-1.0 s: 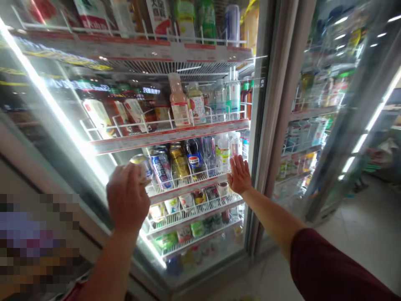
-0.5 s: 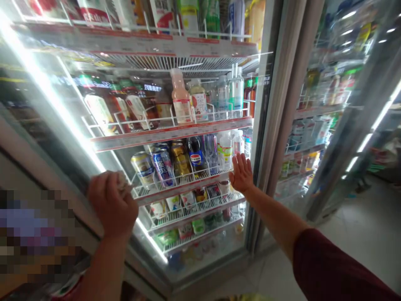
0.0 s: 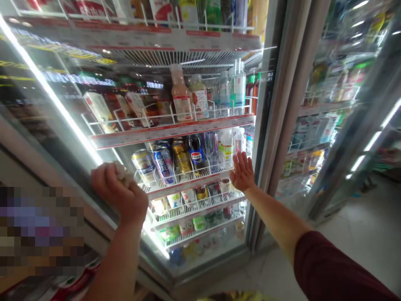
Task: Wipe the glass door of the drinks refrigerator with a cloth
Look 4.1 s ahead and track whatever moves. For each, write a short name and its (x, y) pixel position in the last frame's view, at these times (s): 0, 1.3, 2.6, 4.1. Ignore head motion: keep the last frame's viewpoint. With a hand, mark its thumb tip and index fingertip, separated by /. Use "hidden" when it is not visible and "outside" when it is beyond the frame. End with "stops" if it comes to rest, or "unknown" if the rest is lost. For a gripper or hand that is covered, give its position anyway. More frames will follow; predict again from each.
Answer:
small beige cloth: (123, 176) (211, 135) (188, 173) (132, 203)
left hand: (136, 184)/(118, 170) (206, 151)/(215, 133) (183, 184)/(194, 172) (138, 212)/(131, 200)

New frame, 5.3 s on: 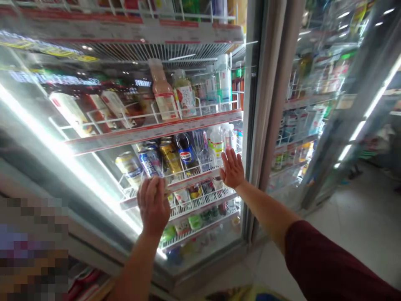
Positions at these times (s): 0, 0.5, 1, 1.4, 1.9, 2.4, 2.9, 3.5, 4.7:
small beige cloth: (162, 185) (187, 162) (200, 157) (205, 148) (202, 153) (188, 175) (179, 194) (163, 203) (148, 205)
left hand: (166, 193)/(165, 180) (187, 178)/(190, 164) (198, 170)/(205, 156) (203, 164)/(208, 147) (200, 168)/(206, 153) (186, 188)/(191, 174) (173, 198)/(177, 185) (159, 209)/(159, 196) (151, 207)/(144, 196)

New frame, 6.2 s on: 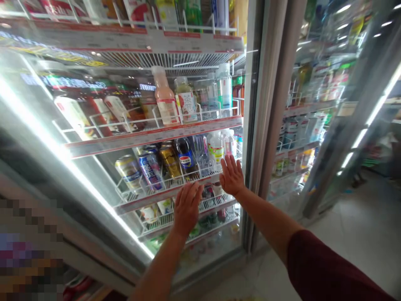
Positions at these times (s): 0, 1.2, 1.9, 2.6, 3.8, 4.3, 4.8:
small beige cloth: (198, 187) (179, 180) (145, 210) (129, 207) (202, 163) (218, 171) (219, 191)
left hand: (193, 194)/(202, 182) (177, 195)/(186, 182) (143, 216)/(148, 204) (140, 213)/(135, 201) (202, 177)/(204, 163) (215, 186)/(219, 178) (154, 192)/(146, 181)
right hand: (221, 174)/(221, 160) (222, 174)/(221, 159) (222, 174)/(223, 161) (222, 174)/(223, 161) (223, 175)/(223, 161) (221, 192)/(215, 182) (225, 195)/(219, 191)

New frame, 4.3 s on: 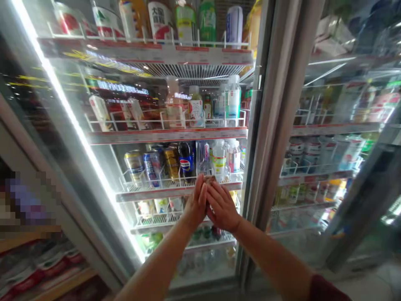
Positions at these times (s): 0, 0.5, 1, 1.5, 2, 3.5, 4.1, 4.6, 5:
small beige cloth: (209, 181) (208, 204) (191, 204) (183, 209) (162, 211) (206, 187) (214, 202) (203, 203) (183, 205)
left hand: (205, 197)/(205, 190) (145, 189)/(138, 176) (145, 191)/(135, 177) (141, 206)/(131, 195) stops
right hand: (209, 206)/(203, 193) (214, 210)/(207, 203) (200, 209)/(189, 201) (191, 216)/(177, 207) (164, 217)/(155, 212) (209, 198)/(201, 191) (222, 208)/(215, 202) (207, 209)/(200, 202) (189, 210)/(178, 205)

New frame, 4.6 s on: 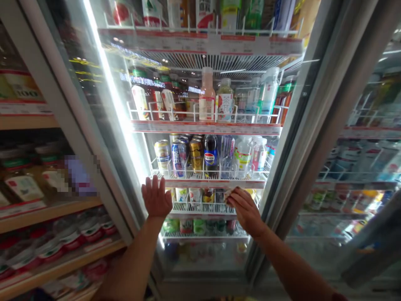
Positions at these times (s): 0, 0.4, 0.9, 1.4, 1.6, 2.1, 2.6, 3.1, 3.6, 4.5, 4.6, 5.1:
small beige cloth: (229, 196) (211, 195) (192, 190) (206, 169) (197, 185) (189, 170) (211, 154) (234, 146) (238, 164) (257, 171) (252, 175) (230, 171)
left hand: (169, 191)/(162, 178) (168, 192)/(163, 179) (169, 192)/(163, 179) (167, 187)/(162, 173) (171, 164)/(170, 148) (175, 158)/(175, 141) stops
right hand: (232, 202)/(227, 194) (215, 200)/(206, 194) (196, 198)/(187, 192) (207, 185)/(198, 178) (203, 189)/(193, 182) (196, 178)/(181, 171) (216, 169)/(206, 159) (233, 161)/(227, 149) (238, 174)/(233, 164) (256, 178)/(256, 167) (252, 180)/(250, 169) (232, 179)/(226, 171)

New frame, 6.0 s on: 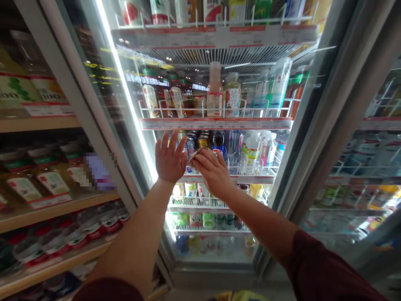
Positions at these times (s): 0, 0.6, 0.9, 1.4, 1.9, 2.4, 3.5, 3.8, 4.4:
small beige cloth: (195, 157) (202, 168) (217, 155) (232, 167) (233, 159) (222, 135) (200, 105) (252, 83) (216, 150)
left hand: (185, 154)/(185, 138) (184, 153)/(185, 137) (184, 153)/(185, 137) (184, 153)/(185, 137) (184, 153)/(184, 137) (185, 153)/(184, 137) (182, 153)/(177, 134) stops
right hand: (200, 171)/(190, 164) (205, 175)/(196, 170) (220, 168)/(211, 161) (239, 174)/(230, 165) (240, 165)/(229, 156) (228, 146)/(218, 134) (213, 106)/(200, 96) (250, 98)/(244, 81) (225, 153)/(214, 144)

